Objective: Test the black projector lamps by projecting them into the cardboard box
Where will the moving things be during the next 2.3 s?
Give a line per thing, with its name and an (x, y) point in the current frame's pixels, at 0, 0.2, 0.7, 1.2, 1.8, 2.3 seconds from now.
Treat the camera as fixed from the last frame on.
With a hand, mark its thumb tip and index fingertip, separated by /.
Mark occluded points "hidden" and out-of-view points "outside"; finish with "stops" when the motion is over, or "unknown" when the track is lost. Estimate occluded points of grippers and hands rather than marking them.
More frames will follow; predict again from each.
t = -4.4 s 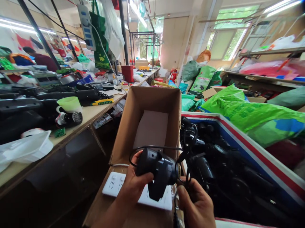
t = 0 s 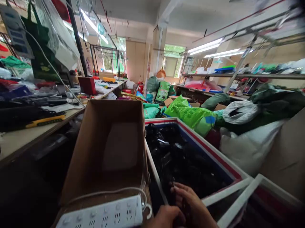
black projector lamp with cord: (177, 214) (168, 195) (161, 199) (147, 208) outside outside
left hand: (189, 226)/(189, 223) (160, 202)/(157, 191) (157, 220)/(154, 190) outside/(135, 201) outside/(147, 227) outside
right hand: (173, 184)/(172, 184) (183, 186)/(178, 186) (176, 219)/(177, 172) outside/(157, 187) outside/(142, 218) outside/(141, 224)

